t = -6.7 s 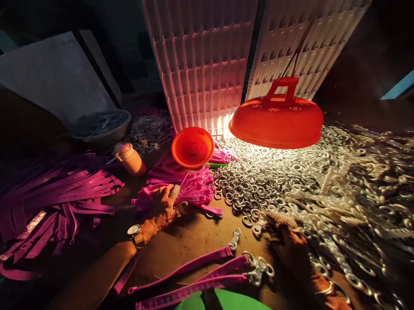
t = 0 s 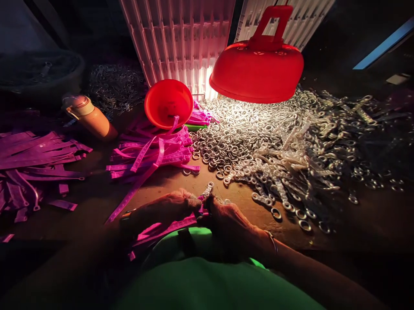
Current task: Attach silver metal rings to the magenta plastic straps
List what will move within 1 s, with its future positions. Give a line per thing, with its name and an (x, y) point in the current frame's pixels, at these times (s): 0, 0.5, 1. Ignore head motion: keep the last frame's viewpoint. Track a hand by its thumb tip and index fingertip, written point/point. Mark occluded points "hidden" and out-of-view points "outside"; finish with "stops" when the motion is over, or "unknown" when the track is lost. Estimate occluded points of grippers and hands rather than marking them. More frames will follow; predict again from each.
silver metal ring: (203, 200) (204, 210) (212, 210)
left hand: (201, 205)/(186, 210) (208, 215)/(200, 224) unknown
right hand: (203, 219)/(203, 213) (203, 223)/(209, 225) (217, 215)/(217, 211)

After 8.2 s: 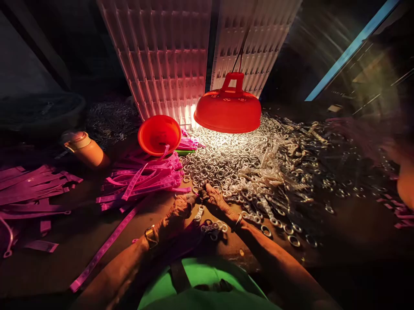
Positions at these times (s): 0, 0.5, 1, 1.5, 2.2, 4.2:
magenta plastic strap: hidden (168, 229) (165, 243) (160, 260) (157, 260) (152, 260)
silver metal ring: (199, 195) (196, 194) (199, 215) (204, 234) (201, 231) (199, 239)
right hand: (202, 191)/(203, 194) (198, 192)/(198, 195) (198, 222)/(193, 210) unknown

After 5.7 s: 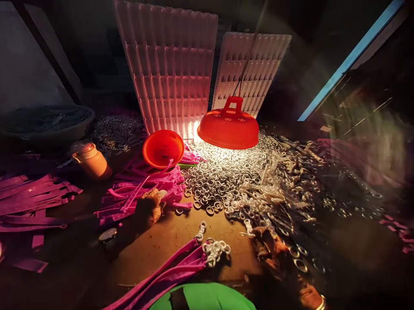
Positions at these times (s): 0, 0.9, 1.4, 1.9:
silver metal ring: hidden (229, 157) (223, 155) (198, 202)
right hand: (265, 254)/(254, 238) (226, 159)/(223, 159) (219, 157)/(220, 158) (209, 202)/(200, 196)

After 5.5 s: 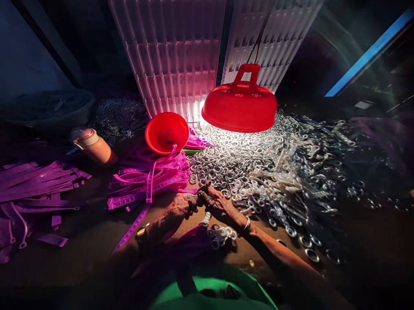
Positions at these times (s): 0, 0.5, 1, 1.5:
magenta plastic strap: (165, 215) (163, 249) (161, 261) (161, 261)
silver metal ring: (199, 194) (208, 242) (203, 240) (219, 247)
right hand: (203, 198)/(198, 195) (208, 253)/(204, 242) unknown

